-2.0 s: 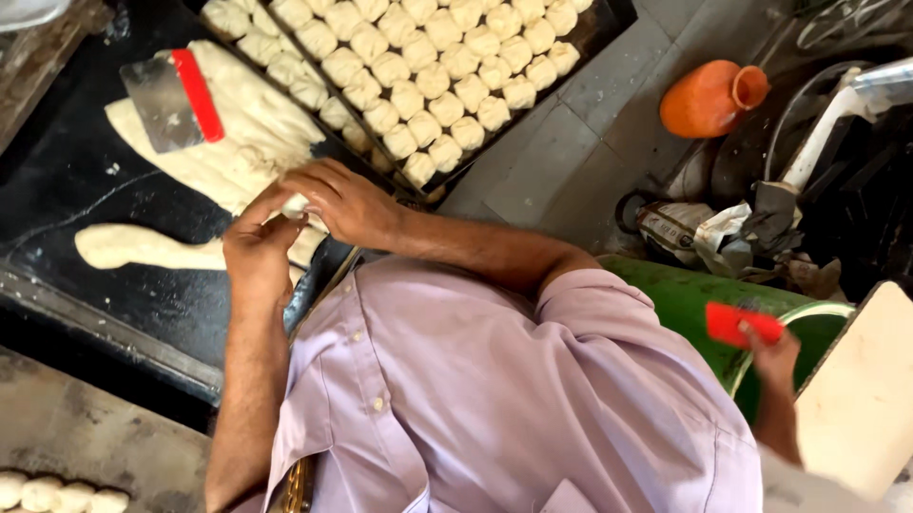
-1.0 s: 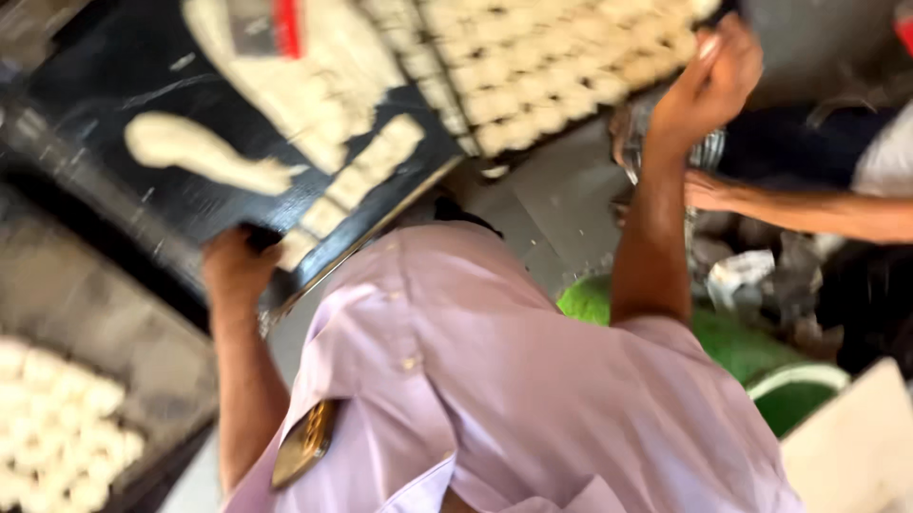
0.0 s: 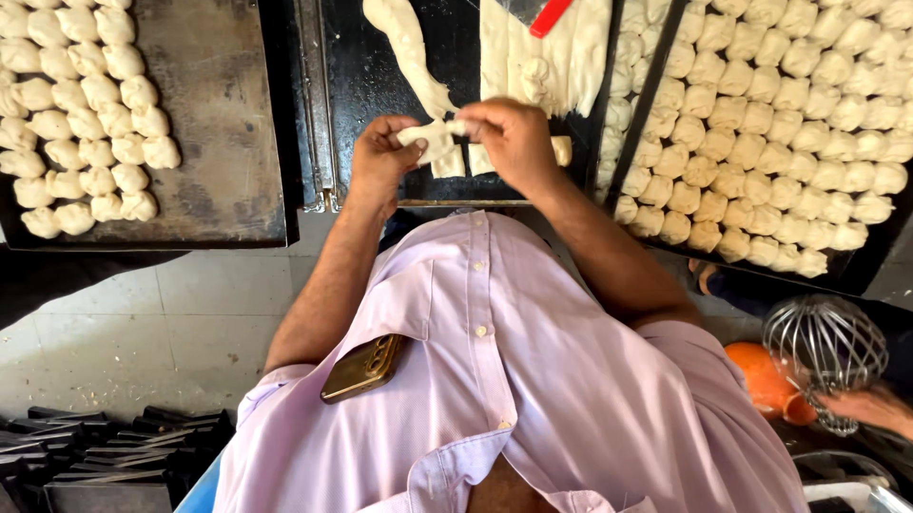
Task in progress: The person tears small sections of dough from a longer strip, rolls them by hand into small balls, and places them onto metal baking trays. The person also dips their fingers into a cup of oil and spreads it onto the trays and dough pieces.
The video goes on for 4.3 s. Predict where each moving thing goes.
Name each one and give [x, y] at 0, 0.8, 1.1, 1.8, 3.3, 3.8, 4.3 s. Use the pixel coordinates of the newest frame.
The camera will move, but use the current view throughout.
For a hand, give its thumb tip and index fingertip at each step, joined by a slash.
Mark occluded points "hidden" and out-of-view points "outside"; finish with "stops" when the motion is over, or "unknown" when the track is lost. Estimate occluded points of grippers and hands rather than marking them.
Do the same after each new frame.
small dough piece: [431, 137] [474, 138] [473, 138] [512, 145] hidden hidden hidden
left hand: [423, 143]/[415, 126] [470, 148]/[481, 123] [471, 154]/[466, 128] [465, 138]/[470, 118] [436, 143]/[440, 131] outside outside
right hand: [465, 124]/[461, 117] [476, 142]/[486, 122] [485, 133]/[486, 121] [503, 162]/[520, 128] [720, 218]/[760, 198] [670, 191]/[696, 173] [675, 183]/[694, 162]

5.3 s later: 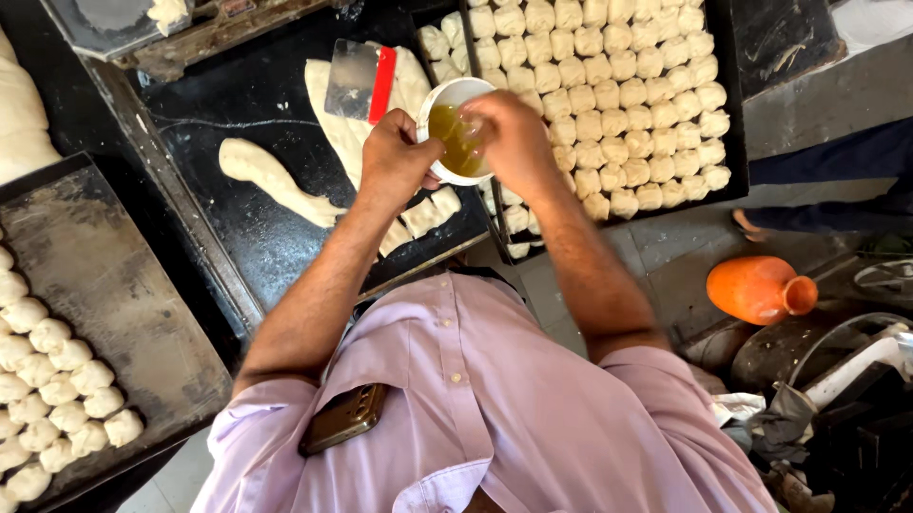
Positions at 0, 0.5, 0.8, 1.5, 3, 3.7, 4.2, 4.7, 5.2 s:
white cup of oil: [464, 131] [422, 127] [392, 139] [402, 140] [442, 162] [409, 168] [404, 155] [380, 170] [384, 167]
left hand: [438, 144]/[415, 146] [399, 151]/[380, 154] [371, 158]/[354, 155] [385, 156]/[370, 152] [412, 188]/[398, 185] [386, 190]/[374, 186] [382, 180]/[368, 178] [359, 193]/[341, 196] [362, 196]/[346, 197]
right hand: [477, 136]/[462, 111] [498, 35]/outside outside [639, 18]/outside [517, 230]/[506, 170] [661, 84]/[699, 45] [666, 104]/[713, 99] [539, 146]/[546, 107] [508, 119]/[508, 77]

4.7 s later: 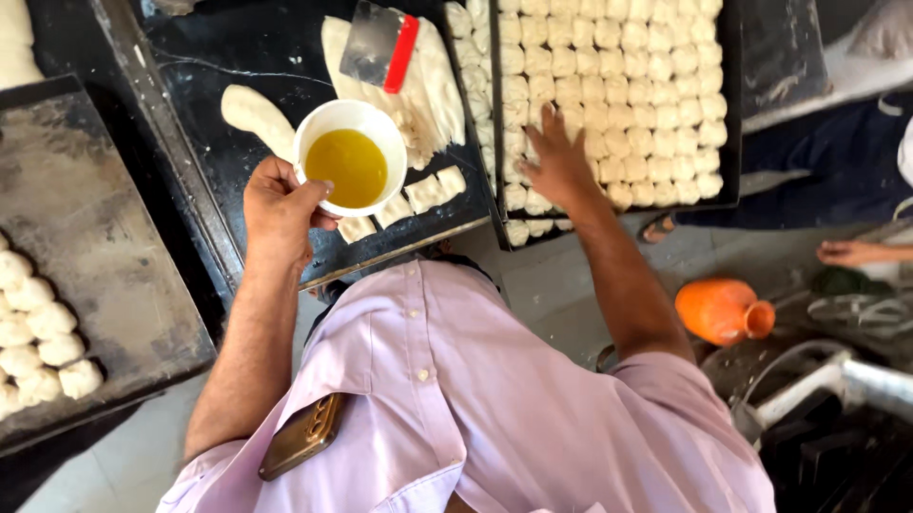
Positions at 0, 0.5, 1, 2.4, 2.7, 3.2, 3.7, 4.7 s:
white cup of oil: [349, 157] [356, 153] [383, 164] [370, 159] [371, 182] [361, 173] [187, 75] [103, 94]
left hand: [322, 179]/[301, 180] [325, 183]/[306, 182] [349, 179]/[330, 177] [355, 176]/[324, 178] [367, 179]/[341, 176] [347, 173]/[327, 175] [188, 96]/[177, 109] [214, 200]/[179, 195]
right hand: [524, 152]/[536, 112] [496, 119]/[502, 75] [501, 243]/[513, 194] [475, 201]/[475, 126] [371, 196]/[359, 134] [406, 210]/[408, 211] [574, 162]/[583, 155] [343, 202]/[326, 123]

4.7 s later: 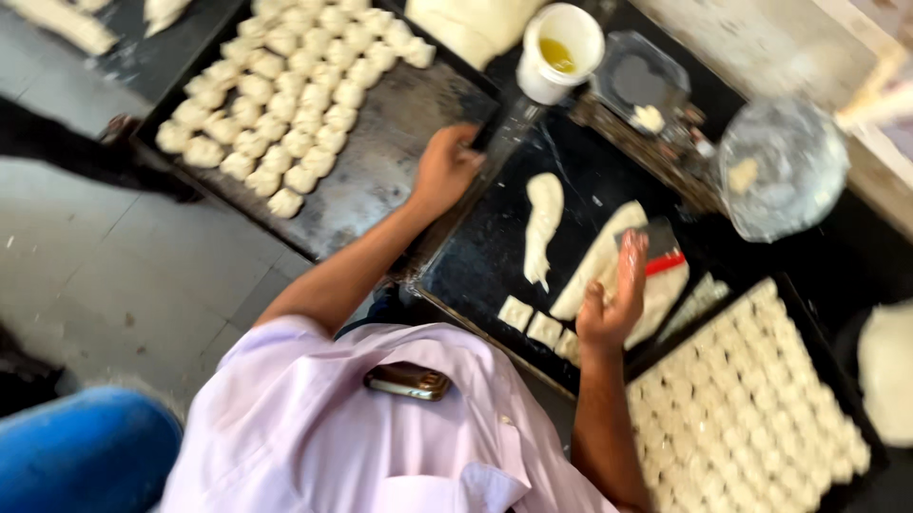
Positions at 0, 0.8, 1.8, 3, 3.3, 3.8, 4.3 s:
left hand: [475, 160]/[470, 135] [270, 499]/[255, 498] [244, 302]/[226, 289] [481, 294]/[487, 266] [479, 307]/[484, 285] [477, 319]/[475, 286] [478, 317]/[476, 281]
right hand: [597, 281]/[637, 242] [459, 77]/[486, 43] [560, 316]/[590, 284] [627, 508]/outside outside outside outside

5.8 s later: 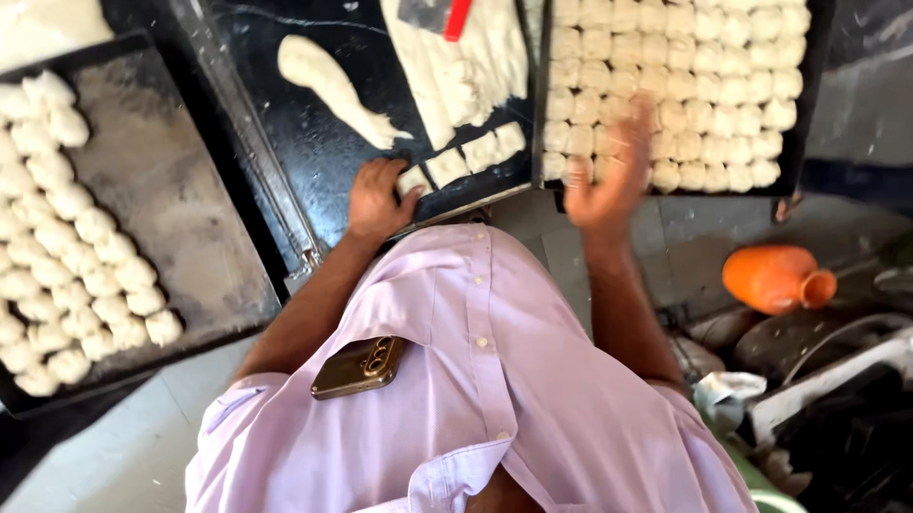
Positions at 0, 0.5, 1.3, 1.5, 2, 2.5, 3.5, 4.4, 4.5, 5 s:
small dough piece: [412, 181] [384, 180] [347, 169] [341, 169] [355, 164] [354, 160] [351, 162] [322, 178] [312, 176] [284, 120]
left hand: [419, 187]/[404, 162] [393, 184]/[379, 170] [358, 175]/[346, 159] [352, 170]/[340, 155] [359, 172]/[346, 143] [372, 162]/[375, 138] [373, 177]/[365, 139] [360, 171]/[359, 153] [354, 173]/[356, 163] [298, 177]/[292, 171]
right hand: [571, 154]/[619, 116] [421, 131]/[423, 84] [407, 140]/[405, 141] [415, 154]/[403, 150] [370, 156]/[365, 141] [380, 156]/[383, 136] [435, 115]/[428, 117] [363, 174]/[349, 164] [354, 170]/[333, 149] [317, 96]/[321, 91]

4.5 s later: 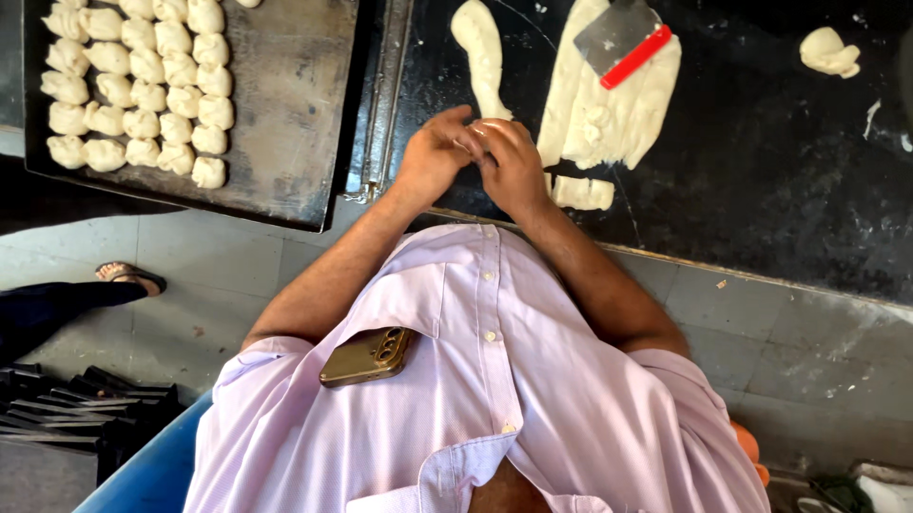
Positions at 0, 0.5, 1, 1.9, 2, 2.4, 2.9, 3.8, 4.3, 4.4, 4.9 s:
small dough piece: [471, 140] [444, 73] [438, 87] stops
small dough piece: hidden hidden [530, 176] [489, 156] [492, 155] [506, 149] [463, 142] [465, 160] [527, 180] [529, 175] [530, 148]
left hand: [468, 151]/[477, 144] [412, 128]/[407, 120] [455, 146]/[452, 135] [481, 156]/[493, 138] [486, 159]/[499, 141] [500, 167]/[497, 119] [467, 159]/[472, 121] [483, 160]/[487, 141] [446, 169]/[447, 163] [451, 165]/[451, 160] [456, 151]/[454, 147]
right hand: [479, 149]/[477, 123] [457, 65]/[462, 62] [533, 178]/[549, 175] [490, 172]/[491, 165] [497, 159]/[506, 142] [500, 148]/[509, 137] [536, 134]/[539, 117] [477, 166]/[478, 157] [536, 185]/[539, 167] [541, 179]/[547, 158] [540, 150]/[546, 135]

